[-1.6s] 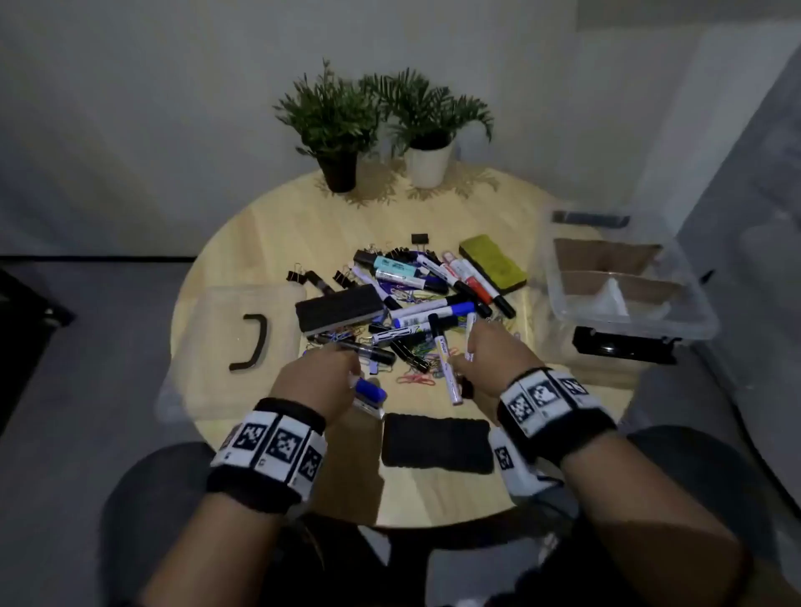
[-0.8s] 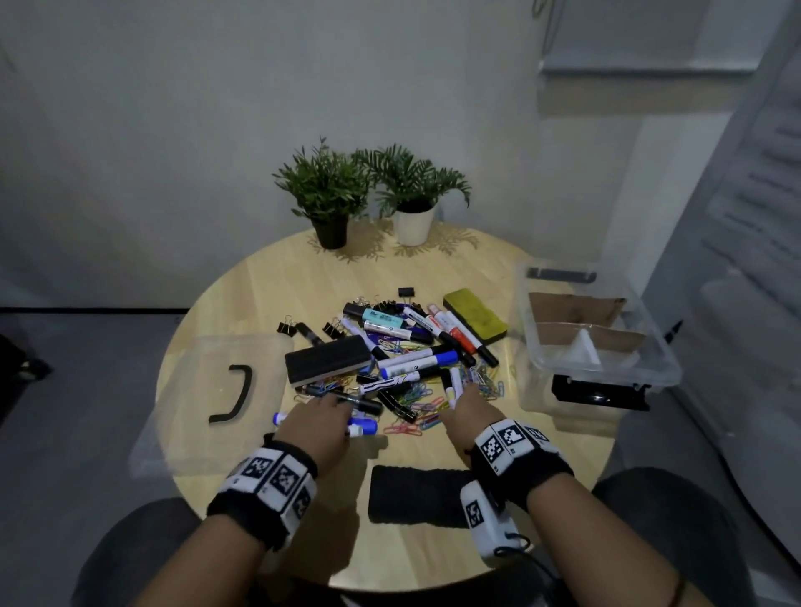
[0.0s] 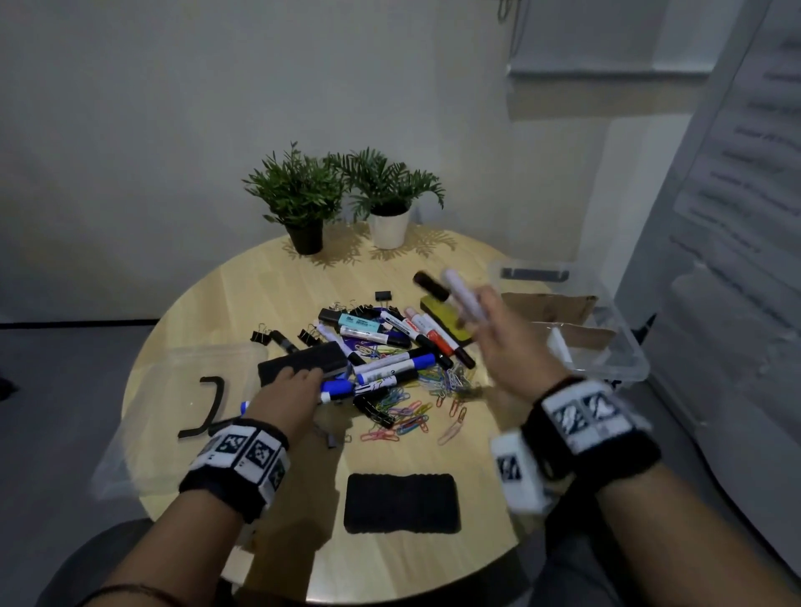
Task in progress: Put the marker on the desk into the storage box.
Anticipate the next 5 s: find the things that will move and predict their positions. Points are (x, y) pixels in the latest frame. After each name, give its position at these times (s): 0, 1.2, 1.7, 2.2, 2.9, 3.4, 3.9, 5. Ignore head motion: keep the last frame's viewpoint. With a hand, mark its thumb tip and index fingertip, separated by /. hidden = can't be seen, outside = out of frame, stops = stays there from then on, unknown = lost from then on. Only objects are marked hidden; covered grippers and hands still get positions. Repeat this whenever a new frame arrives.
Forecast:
blue-capped white marker: (323, 393) (542, 261) hidden hidden hidden hidden hidden hidden
bunch of blue-capped markers: (390, 367) (390, 367) (390, 367) (390, 367) (376, 372) (412, 324) (407, 324) hidden
black-capped white markers: (399, 325) (399, 325) (399, 325) (399, 325) (399, 325) (371, 337) (383, 362) (383, 269)
left hand: (308, 399)/(321, 378) (535, 271)/(536, 264) (551, 294)/(540, 283) (381, 338)/(379, 333) (338, 391)/(353, 373) (347, 330)/(345, 320) (357, 345)/(361, 342) (399, 278)/(401, 273)
right hand: (469, 320)/(454, 308) (586, 328)/(604, 308) (587, 334)/(608, 309) (570, 334)/(582, 311) (399, 379)/(384, 354) (411, 340)/(426, 318) (418, 337)/(419, 322) unknown

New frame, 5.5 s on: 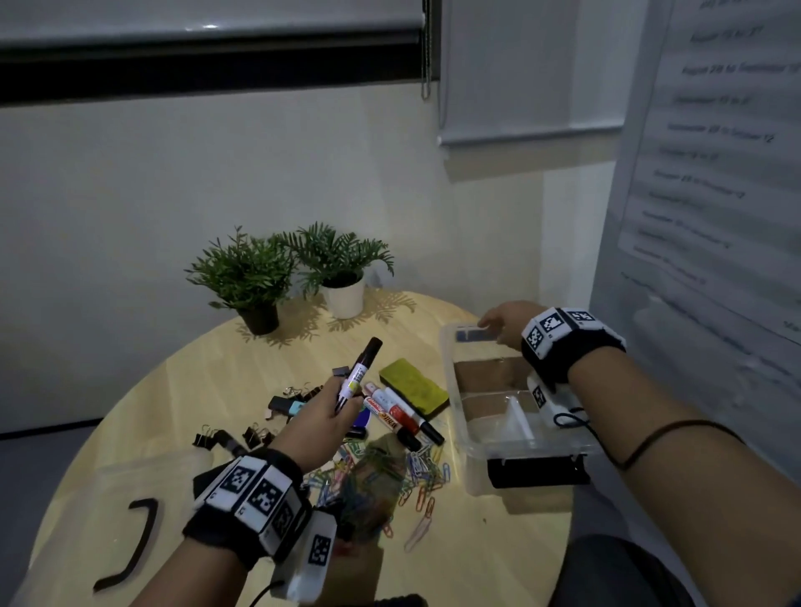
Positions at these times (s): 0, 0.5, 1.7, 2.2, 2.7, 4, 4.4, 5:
black-capped white markers: (357, 374) (475, 329) hidden hidden hidden hidden hidden hidden
teal highlighter bunched with markers: (295, 407) (295, 407) (295, 407) (295, 407) (295, 409) (413, 311) (498, 329) (479, 356)
pair of black-capped markers: (409, 418) (409, 418) (409, 418) (409, 418) (409, 418) (401, 420) (419, 438) (393, 428)
left hand: (362, 393)/(366, 393) (481, 338)/(467, 336) (269, 427)/(286, 415) (207, 450)/(232, 442) (226, 465)/(232, 453) (366, 409)/(384, 391) (389, 426)/(404, 403) (364, 421)/(372, 413)
right hand: (498, 337)/(483, 324) (539, 392)/(556, 365) (403, 400)/(403, 390) (319, 435)/(323, 413) (303, 418)/(312, 399) (401, 339)/(423, 327) (506, 337)/(516, 333) (488, 348)/(481, 342)

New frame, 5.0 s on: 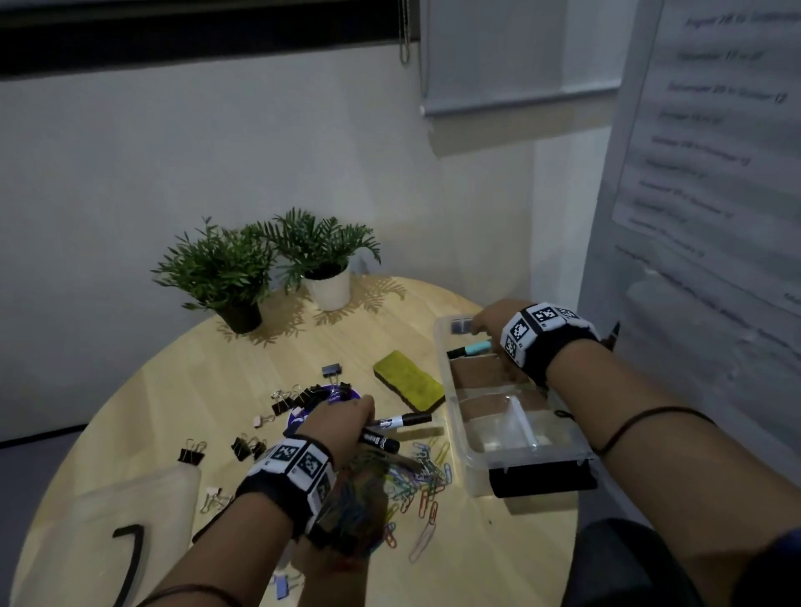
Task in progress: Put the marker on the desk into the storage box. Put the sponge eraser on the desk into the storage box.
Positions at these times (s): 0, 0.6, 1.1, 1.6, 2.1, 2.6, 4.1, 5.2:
pair of black-capped markers: (389, 431) (449, 323) (528, 341) hidden hidden hidden hidden hidden
black sponge eraser: outside outside outside outside outside (339, 424) (355, 505) (381, 405)
black eraser with white layer: (248, 502) (248, 502) (248, 502) (258, 497) (268, 491) (215, 462) (284, 525) hidden
yellow sponge eraser: (409, 380) (409, 380) (409, 380) (409, 380) (409, 380) (409, 380) (321, 486) hidden
left hand: (358, 427)/(366, 417) (415, 332)/(420, 325) (491, 354)/(483, 343) (392, 389)/(394, 385) (262, 523)/(246, 494) (226, 483)/(201, 475) (325, 494)/(307, 445) (333, 404)/(326, 376)
right hand: (486, 341)/(477, 333) (551, 366)/(555, 348) (554, 380)/(565, 348) (554, 388)/(561, 356) outside (313, 461)/(334, 432) (304, 545)/(298, 479) (404, 401)/(420, 360)

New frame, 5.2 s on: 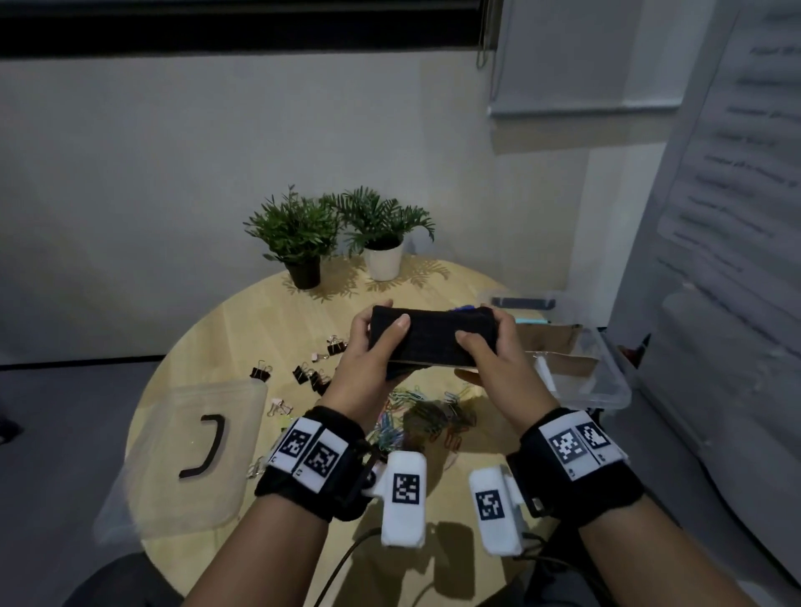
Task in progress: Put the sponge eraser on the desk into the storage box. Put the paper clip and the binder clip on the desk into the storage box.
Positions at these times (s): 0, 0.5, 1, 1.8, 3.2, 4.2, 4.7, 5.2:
black sponge eraser: (433, 338) (521, 323) (562, 321) (554, 333) (526, 344) hidden hidden hidden
black eraser with white layer: hidden (518, 299) (558, 306) (548, 323) hidden hidden hidden hidden
yellow sponge eraser: hidden (515, 287) (546, 295) (535, 313) hidden hidden hidden hidden
handful of black binder clips: (354, 421) (354, 421) (354, 421) (354, 421) (354, 421) (354, 421) (346, 423) (333, 416)
left hand: (405, 319)/(398, 302) (509, 318)/(496, 260) (528, 324)/(530, 275) (519, 343)/(517, 301) (527, 359)/(503, 363) (315, 426)/(327, 412) (336, 445)/(351, 414) (331, 423)/(334, 420)
right hand: (457, 326)/(472, 302) (545, 296)/(535, 279) (574, 266)/(579, 279) (563, 292)/(564, 299) (535, 341)/(527, 344) (391, 394)/(387, 400) (372, 395)/(375, 396) (386, 432)/(377, 431)

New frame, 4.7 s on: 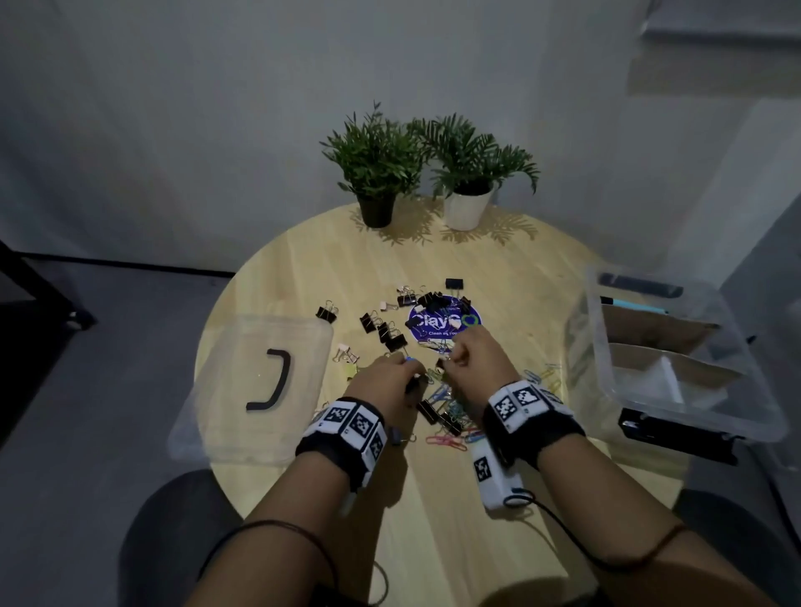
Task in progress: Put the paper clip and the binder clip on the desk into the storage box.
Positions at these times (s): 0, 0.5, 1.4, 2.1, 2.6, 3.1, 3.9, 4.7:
handful of black binder clips: (414, 384) (404, 376) (440, 390) (341, 388) (355, 391) (367, 394) (385, 370) (576, 357)
handful of black and blue binder clips: (439, 418) (450, 420) (502, 406) (412, 404) (434, 409) (402, 434) (468, 387) hidden
left hand: (404, 406)/(420, 376) (402, 383)/(405, 380) (449, 404)/(442, 382) (359, 391)/(349, 388) (385, 401)/(358, 397) (375, 401)/(356, 381) (397, 372)/(386, 366) (577, 364)/(568, 354)
right hand: (450, 363)/(458, 366) (466, 408)/(455, 404) (492, 396)/(471, 377) (398, 410)/(409, 393) (413, 429)/(400, 421) (387, 441)/(400, 424) (446, 387)/(451, 387) (696, 363)/(683, 356)

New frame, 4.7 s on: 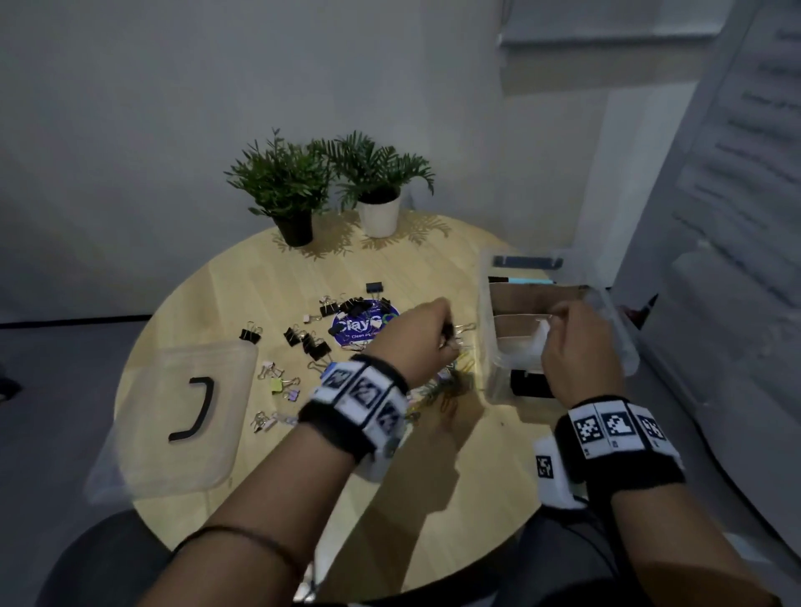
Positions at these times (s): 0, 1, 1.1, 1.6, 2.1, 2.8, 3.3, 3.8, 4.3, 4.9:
handful of blue and pastel binder clips: (330, 371) (330, 371) (330, 371) (316, 380) (302, 389) (264, 362) (280, 371) (296, 381) (494, 290) hidden
yellow and pale binder clips: (277, 386) (277, 386) (277, 386) (279, 378) (250, 412) (278, 420) (253, 408) (265, 417) (283, 401) (372, 384)
left hand: (456, 337)/(448, 330) (266, 379)/(274, 366) (259, 388)/(268, 371) (276, 387)/(276, 372) (252, 418)/(247, 405) (261, 411)/(262, 409) (251, 411)/(254, 407) (278, 401)/(261, 429) (280, 405)/(263, 403) (379, 381)/(371, 378)
right hand: (558, 319)/(553, 316) (393, 325)/(388, 322) (342, 341)/(343, 340) (330, 377)/(326, 353) (295, 397)/(301, 390) (261, 375)/(264, 358) (275, 378)/(282, 375) (291, 386)/(299, 380) (474, 274)/(482, 272) (498, 319)/(509, 326)

